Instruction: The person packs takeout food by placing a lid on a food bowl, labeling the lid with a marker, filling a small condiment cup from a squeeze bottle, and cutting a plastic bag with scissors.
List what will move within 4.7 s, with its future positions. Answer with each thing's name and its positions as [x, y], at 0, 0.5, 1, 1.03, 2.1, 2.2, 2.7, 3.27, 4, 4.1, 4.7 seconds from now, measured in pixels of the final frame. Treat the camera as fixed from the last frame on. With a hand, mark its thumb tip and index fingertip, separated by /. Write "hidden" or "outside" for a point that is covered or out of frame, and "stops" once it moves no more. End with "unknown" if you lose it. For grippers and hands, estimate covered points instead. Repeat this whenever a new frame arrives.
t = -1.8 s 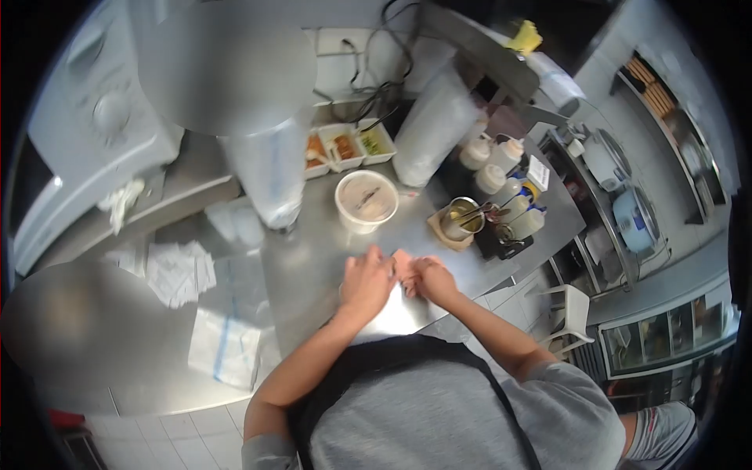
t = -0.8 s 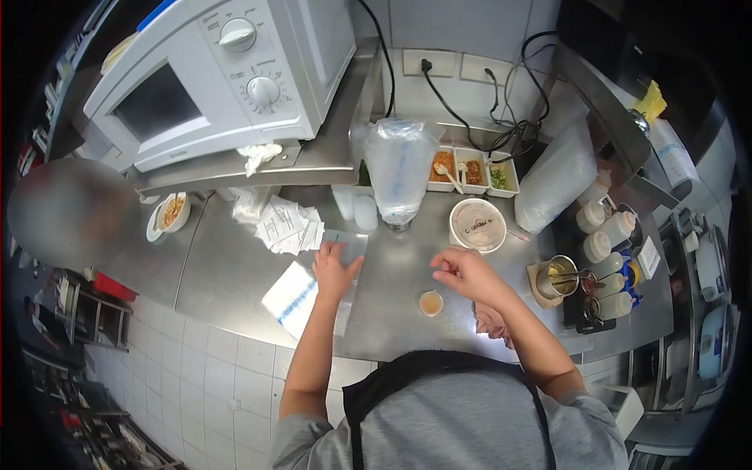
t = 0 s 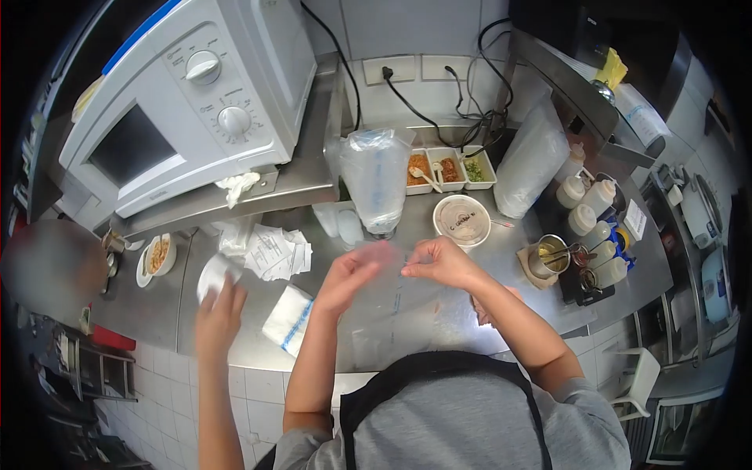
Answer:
clear plastic bag: [390, 294] [447, 292] [475, 245] [471, 241] [394, 295] [418, 285] [446, 274] [436, 291] [425, 276] [428, 277] [451, 271]
small condiment cup: [429, 305] [429, 305] [429, 305] [429, 305] [426, 273] [419, 271] [425, 286] [433, 303] [430, 285] [432, 285] hidden
left hand: [375, 259]/[386, 250] [458, 282]/[447, 269] [444, 247]/[450, 244] [438, 243]/[445, 240] [398, 295]/[403, 277] [416, 289]/[415, 264] [450, 276]/[455, 226] [412, 334]/[383, 284] [442, 304]/[439, 279] [441, 306]/[443, 285] [445, 305]/[444, 301]
right hand: [404, 274]/[411, 269] [458, 267]/[466, 276] [502, 259]/[506, 250] [500, 257]/[505, 249] [429, 268]/[429, 263] [425, 263]/[426, 255] [429, 280]/[421, 275] [467, 315]/[453, 305] [440, 298]/[432, 268] [430, 308]/[420, 282] [452, 234]/[453, 249]

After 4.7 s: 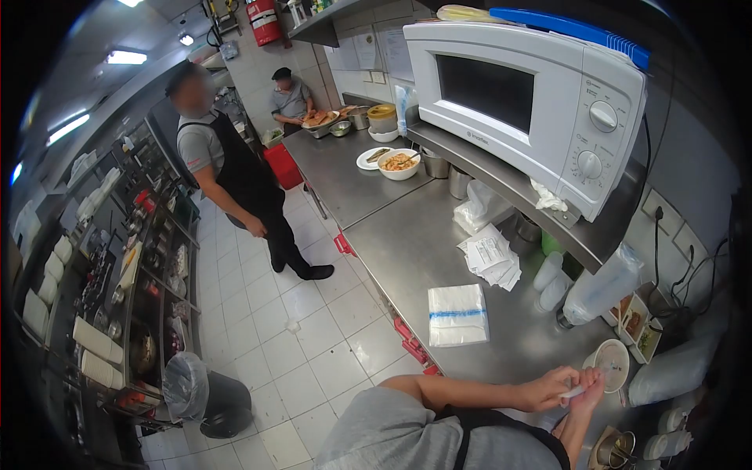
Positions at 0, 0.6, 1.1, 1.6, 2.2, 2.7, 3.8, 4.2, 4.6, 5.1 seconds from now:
clear plastic bag: [580, 389] [574, 380] [559, 376] [553, 379] [549, 387] [543, 394] [542, 395] [545, 398] [540, 377] [535, 370]
left hand: [561, 404]/[563, 401] [565, 391]/[572, 385] [548, 389]/[571, 362] [548, 384]/[561, 365] [548, 380]/[553, 375] [545, 384]/[544, 381] [537, 395]/[546, 386] [536, 395]/[546, 391] [528, 381]/[538, 378] [527, 381]/[543, 352]
right hand: [602, 367]/[592, 377] [576, 370]/[573, 376] [558, 382]/[560, 388] [545, 389]/[555, 370] [549, 384]/[550, 385] [552, 384]/[549, 382] [547, 391]/[541, 394] [553, 400]/[547, 405] [568, 419]/[574, 408] [570, 438]/[573, 442]

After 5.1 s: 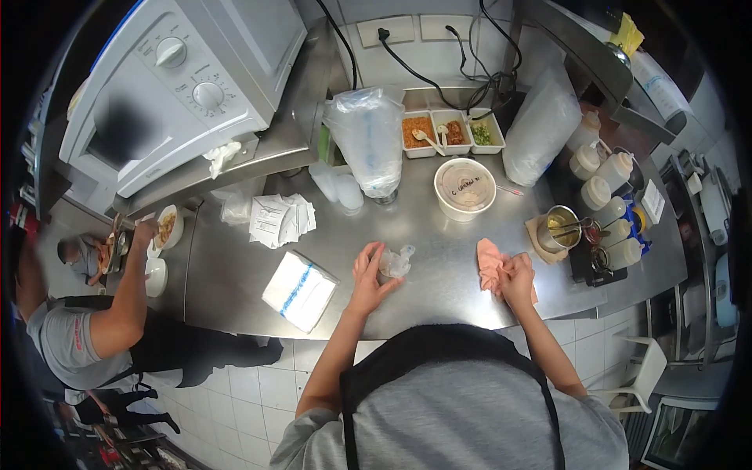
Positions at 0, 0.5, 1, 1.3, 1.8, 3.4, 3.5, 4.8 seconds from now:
left hand: [399, 278]/[383, 245] [138, 454]/outside outside outside outside/[166, 463] [538, 443]/[550, 434] [553, 461]/[564, 454] [400, 266]/[409, 256]
right hand: [501, 268]/[507, 268] [482, 261]/[490, 245] [477, 275]/[483, 260] [477, 282]/[481, 269] [475, 283]/[475, 273] [616, 261]/[616, 260] [613, 260]/[613, 259] [461, 310]/[455, 272]

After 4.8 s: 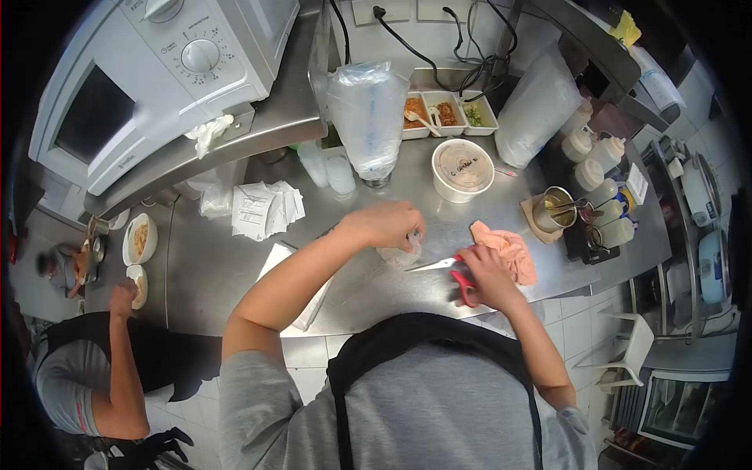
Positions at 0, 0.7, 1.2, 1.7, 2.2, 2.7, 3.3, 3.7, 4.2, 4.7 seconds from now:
red-handled scissors: [454, 270] [432, 257] [443, 249] [439, 239] stops
white printed Mann Hann takeout box: [637, 183] [637, 183] [637, 183] [637, 183] [637, 183] [637, 183] [637, 183] [629, 186] [613, 191] [578, 201]
clear plastic offcut: hidden hidden [422, 227] [543, 328] hidden hidden hidden hidden hidden hidden
left hand: [407, 251]/[415, 240] [411, 245]/[418, 241] [419, 226]/[427, 215] [528, 337]/[546, 330] [491, 326]/[489, 323] [504, 321]/[504, 312] [420, 377]/[420, 373] [422, 369]/[422, 364] [397, 346]/[399, 341] [547, 251]/[534, 207]
right hand: [468, 293]/[461, 255] [432, 274]/[436, 247] [445, 249]/[446, 231] [509, 237]/[505, 230] [639, 262]/[634, 260] [626, 200]/[638, 194] [644, 210]/[646, 211] [632, 216]/[637, 212] [627, 289]/[631, 284] [597, 264]/[590, 212]

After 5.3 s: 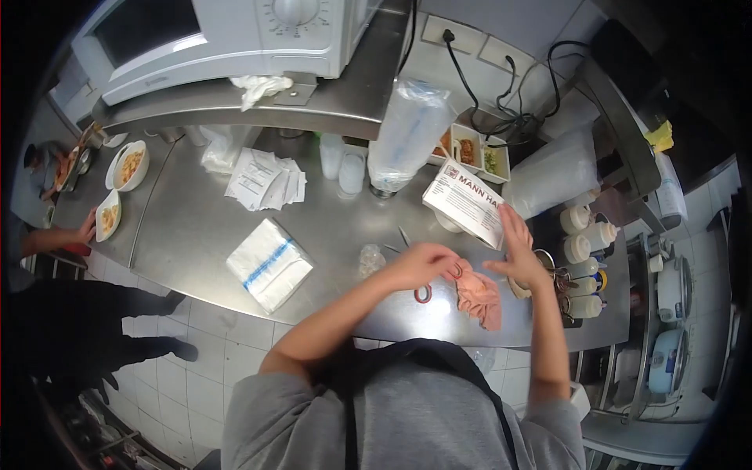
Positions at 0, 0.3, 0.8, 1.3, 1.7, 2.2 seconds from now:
clear plastic bag: [371, 261] [373, 268] [469, 202] stops
small condiment cup: [371, 263] [371, 271] [468, 204] stops
left hand: [453, 263]/[456, 262] [375, 282]/[381, 248] [475, 225]/[471, 187] [384, 304]/[380, 277] [381, 303]/[379, 282] [380, 303]/[380, 283]
right hand: [488, 263]/[496, 212] [474, 310]/[481, 294] [484, 296]/[493, 294] [444, 347]/[444, 335] [452, 318]/[455, 311] [451, 321]/[454, 316]

